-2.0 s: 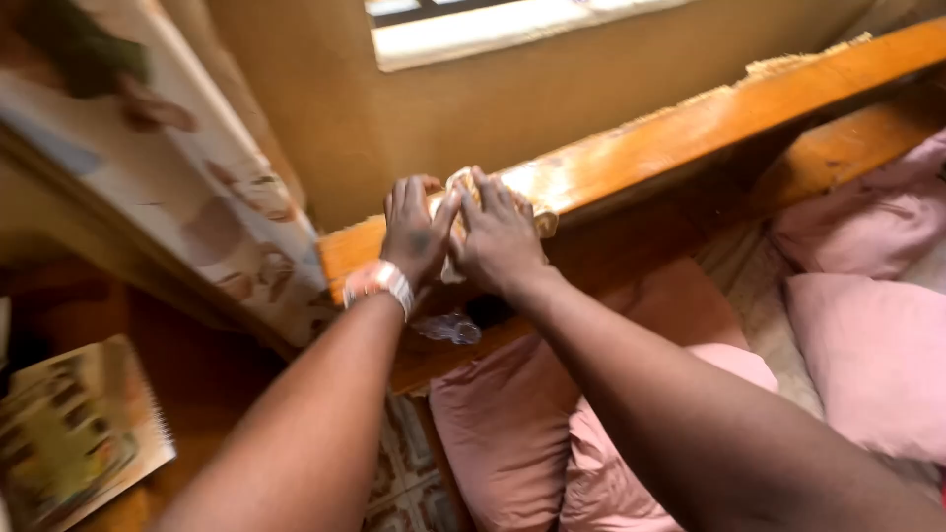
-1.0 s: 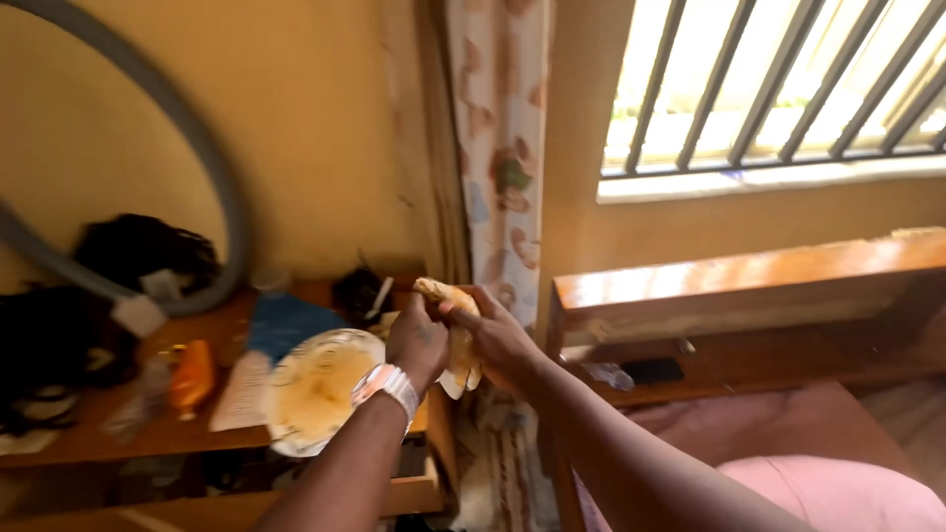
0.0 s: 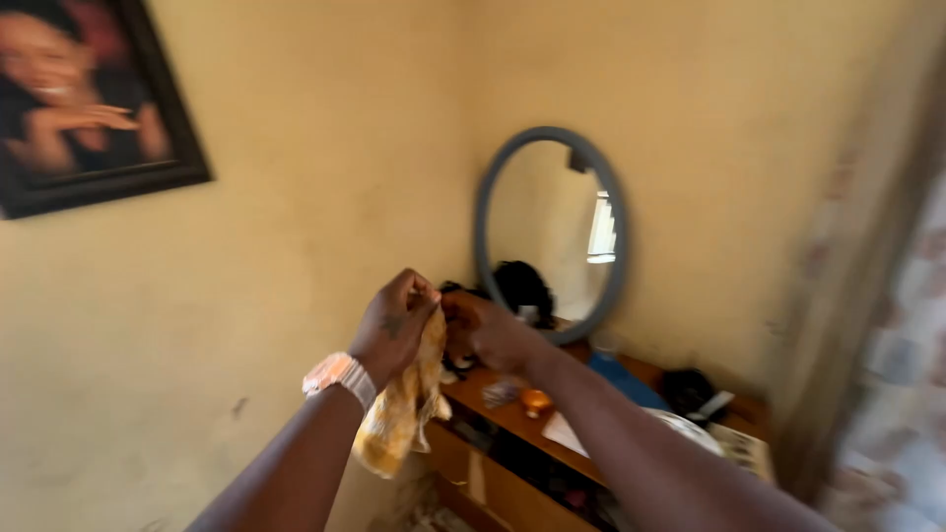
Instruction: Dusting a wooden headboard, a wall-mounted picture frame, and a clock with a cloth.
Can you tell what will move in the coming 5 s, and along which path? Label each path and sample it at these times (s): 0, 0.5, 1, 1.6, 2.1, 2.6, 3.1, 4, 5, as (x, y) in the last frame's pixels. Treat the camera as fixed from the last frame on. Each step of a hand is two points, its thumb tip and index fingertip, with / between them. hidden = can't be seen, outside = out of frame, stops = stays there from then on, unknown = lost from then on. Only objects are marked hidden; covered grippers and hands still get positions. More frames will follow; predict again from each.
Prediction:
yellow and white patterned cloth: (405, 396) (375, 313) (207, 260) (35, 125) (33, 60) outside (13, 85) (29, 138) (42, 167)
left hand: (438, 293)/(428, 298) (307, 266)/(297, 258) (114, 154)/(97, 176) (29, 70)/(16, 40) (52, 40)/outside outside (54, 101)/outside (48, 140)/outside (59, 151)/outside
right hand: (448, 346)/(428, 314) (355, 256)/(355, 255) (233, 250)/(221, 247) (45, 42)/(31, 44) (84, 36)/outside (99, 57)/(76, 10) (84, 80)/(52, 7) (109, 103)/(63, 7) (116, 107)/(68, 12)

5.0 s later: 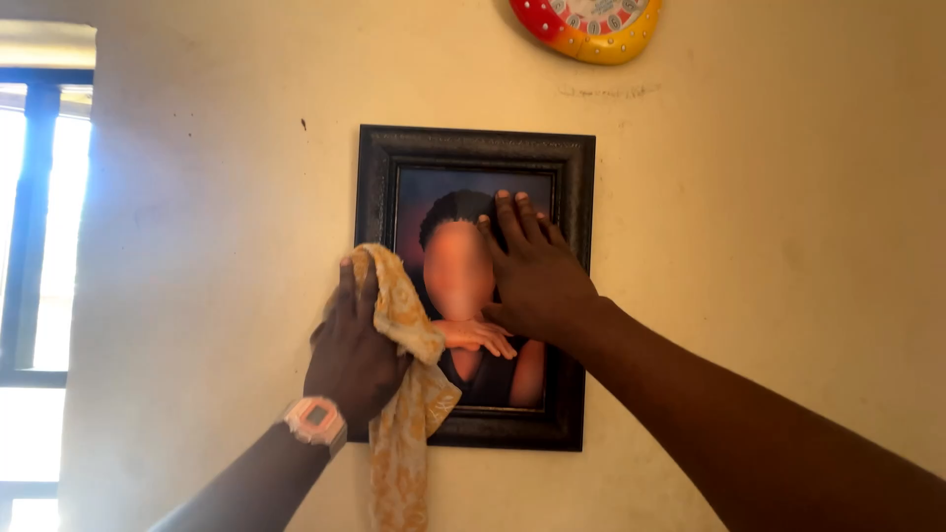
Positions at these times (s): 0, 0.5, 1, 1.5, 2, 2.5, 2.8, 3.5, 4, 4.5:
yellow and white patterned cloth: (396, 362) (402, 255) (406, 315) (431, 237) (409, 241) (472, 230) (416, 239) (468, 230) (423, 231) (473, 234)
left hand: (419, 349)/(383, 261) (421, 221)/(398, 158) (420, 288)/(389, 215) (443, 197)/(430, 150) (433, 192)/(408, 150) (488, 189)/(487, 136) (438, 183)/(418, 123) (486, 180)/(487, 140) (448, 179)/(430, 127) (482, 186)/(481, 152)
right hand: (488, 311)/(486, 219) (485, 303)/(485, 215) (491, 307)/(491, 215) (494, 294)/(488, 213) (498, 292)/(493, 210) (489, 283)/(491, 218) (494, 292)/(494, 210) (493, 293)/(488, 215) (495, 287)/(496, 213) (495, 284)/(491, 222)

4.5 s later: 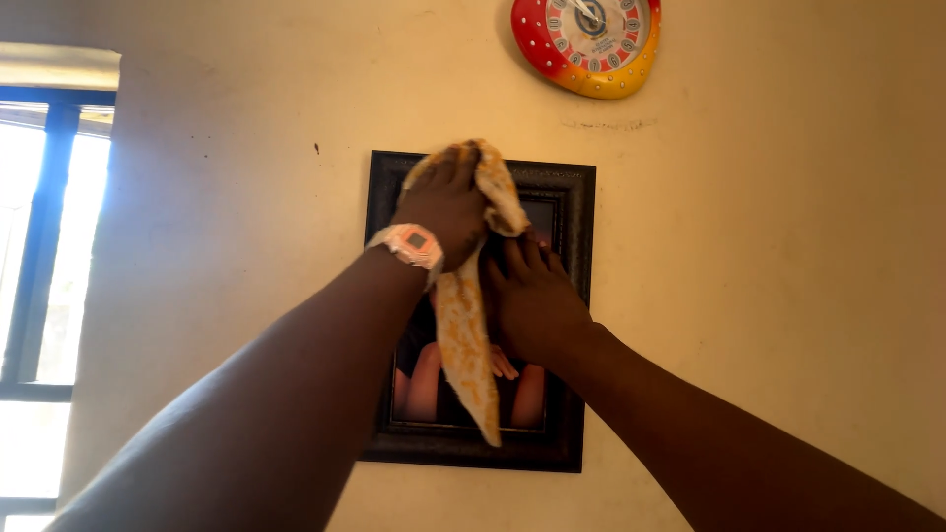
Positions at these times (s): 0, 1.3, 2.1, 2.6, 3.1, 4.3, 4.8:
yellow and white patterned cloth: (467, 263) (451, 269) (437, 251) (467, 253) (414, 257) (416, 246) (509, 226)
left hand: (477, 217)/(477, 185) (467, 214)/(467, 172) (474, 215)/(463, 159) (497, 214)/(503, 170) (431, 202)/(415, 158) (450, 193)/(445, 165) (558, 210)/(561, 175)
right hand: (488, 313)/(485, 252) (483, 322)/(486, 244) (474, 337)/(474, 250) (483, 314)/(479, 260) stops

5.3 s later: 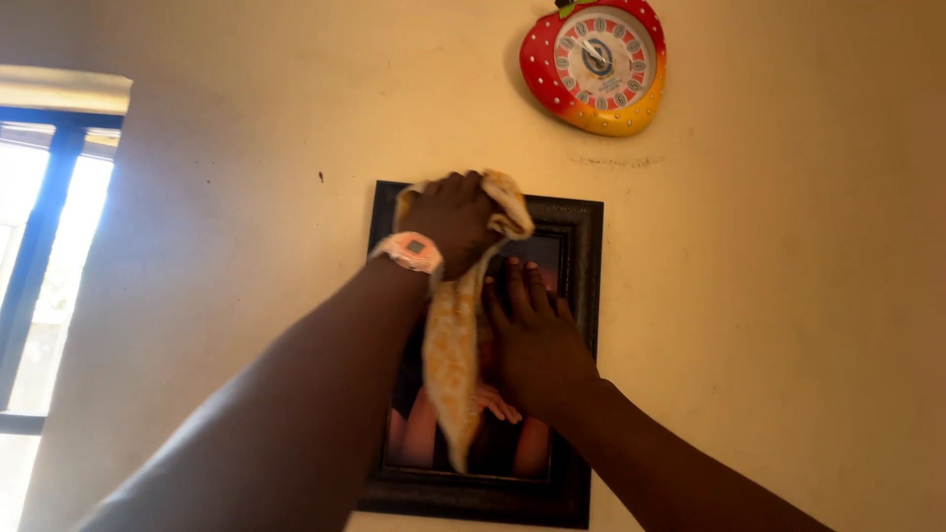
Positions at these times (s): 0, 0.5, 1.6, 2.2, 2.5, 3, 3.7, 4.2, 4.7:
yellow and white patterned cloth: (463, 281) (424, 291) (485, 260) (513, 251) (497, 245) (478, 228) (552, 237) (463, 236) (513, 242)
left hand: (495, 233)/(489, 197) (448, 238)/(437, 206) (501, 205)/(516, 180) (471, 255)/(490, 198) (464, 292)/(473, 220) (459, 317)/(439, 209) (445, 330)/(436, 211) (435, 330)/(428, 213) (426, 327)/(424, 211)
right hand: (493, 341)/(492, 277) (497, 371)/(498, 282) (497, 236)/(499, 220) (528, 207)/(520, 174) (479, 223)/(465, 167) (446, 210)/(466, 183) (523, 193)/(541, 182) (436, 202)/(425, 190) (499, 191)/(502, 174)

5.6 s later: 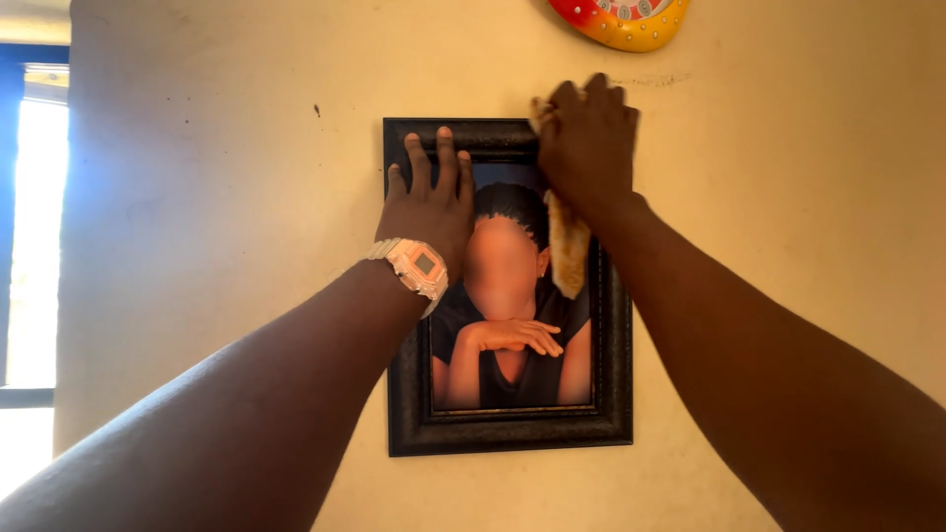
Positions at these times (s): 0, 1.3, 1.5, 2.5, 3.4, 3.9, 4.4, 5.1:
yellow and white patterned cloth: (569, 185) (559, 185) (516, 174) (550, 183) (537, 173) (596, 182) (532, 179) (536, 191)
left hand: (478, 271)/(460, 151) (473, 243)/(461, 149) (474, 211)/(468, 159) (476, 225)/(480, 150) (481, 208)/(480, 146) (484, 233)/(481, 150) (492, 215)/(480, 151) (487, 217)/(480, 160)
right hand: (554, 114)/(560, 101) (509, 137)/(491, 124) (479, 151)/(465, 128) (530, 157)/(516, 132) (507, 145)/(494, 117) (578, 132)/(578, 111) (495, 155)/(490, 127) (485, 152)/(483, 126)

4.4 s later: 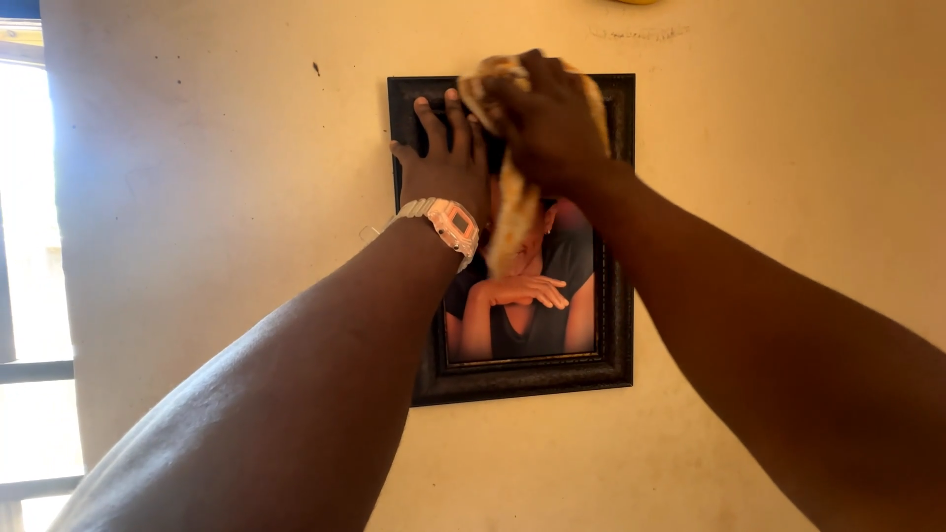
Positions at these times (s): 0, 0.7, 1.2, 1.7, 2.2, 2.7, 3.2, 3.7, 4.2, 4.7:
yellow and white patterned cloth: (526, 140) (531, 154) (583, 137) (602, 241) (601, 215) (596, 199) (604, 294) (602, 180) (601, 254) (607, 252)
left hand: (485, 180)/(471, 112) (481, 182)/(471, 121) (487, 201)/(474, 115) (486, 203)/(476, 118) (487, 181)/(481, 117) (483, 197)/(478, 117) (484, 189)/(475, 117) stops
right hand: (489, 116)/(482, 86) (477, 113)/(475, 85) (565, 83)/(575, 66) (591, 212)/(628, 172) (591, 180)/(631, 141) (591, 164)/(626, 128) (595, 263)/(626, 232) (597, 143)/(629, 104) (601, 218)/(630, 185) (602, 215)/(633, 181)

